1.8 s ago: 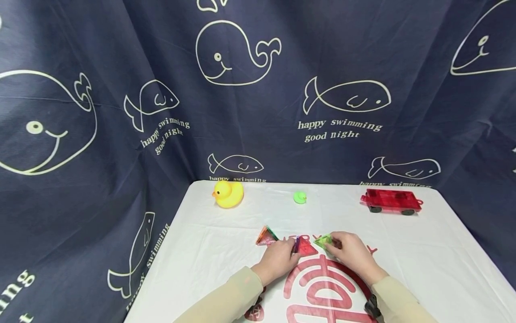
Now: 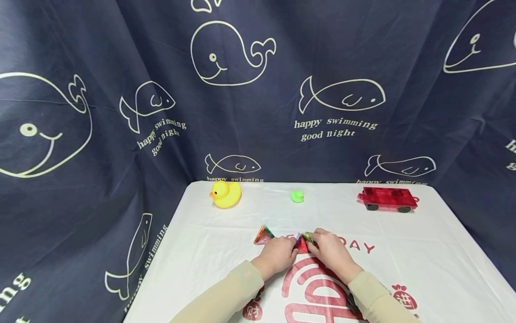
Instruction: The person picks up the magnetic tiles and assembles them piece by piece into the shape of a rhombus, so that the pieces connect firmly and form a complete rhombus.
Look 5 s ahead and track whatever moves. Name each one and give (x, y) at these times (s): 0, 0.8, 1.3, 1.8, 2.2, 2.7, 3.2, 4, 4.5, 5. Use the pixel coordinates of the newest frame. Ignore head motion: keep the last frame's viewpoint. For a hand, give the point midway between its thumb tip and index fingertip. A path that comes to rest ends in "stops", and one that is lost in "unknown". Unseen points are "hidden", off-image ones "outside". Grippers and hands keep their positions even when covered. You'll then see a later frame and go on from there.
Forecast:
light green magnetic triangle tile: (309, 238) (308, 239) (309, 240) (309, 239) (309, 240) (309, 240) (309, 240) (312, 244) (316, 246) (316, 248)
left hand: (300, 251) (300, 251) (298, 252) (288, 241) (273, 225) (261, 224) (265, 229) (268, 231) (268, 234) (271, 238)
right hand: (313, 244) (310, 242) (310, 242) (313, 240) (319, 234) (315, 233) (309, 235) (313, 238) (320, 242) (323, 245)

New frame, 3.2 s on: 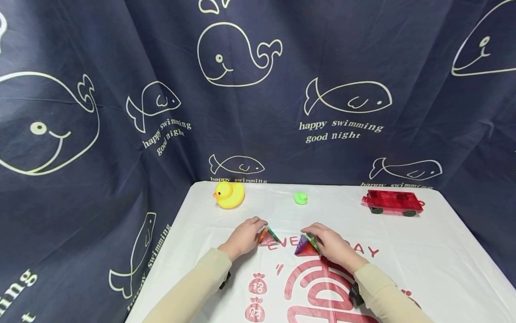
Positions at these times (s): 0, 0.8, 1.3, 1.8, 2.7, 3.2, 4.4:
orange, teal and pink magnetic tile pyramid: (268, 237) (270, 237) (271, 239) (274, 242) (277, 242) (282, 243) (286, 245)
light green magnetic triangle tile: (313, 242) (316, 247) (319, 248) (320, 250) (316, 249) (309, 247) (302, 247)
left hand: (268, 230) (271, 232) (271, 235) (275, 240) (281, 241) (286, 244) (290, 245)
right hand: (312, 237) (316, 240) (324, 244) (327, 248) (319, 246) (314, 245) (307, 244)

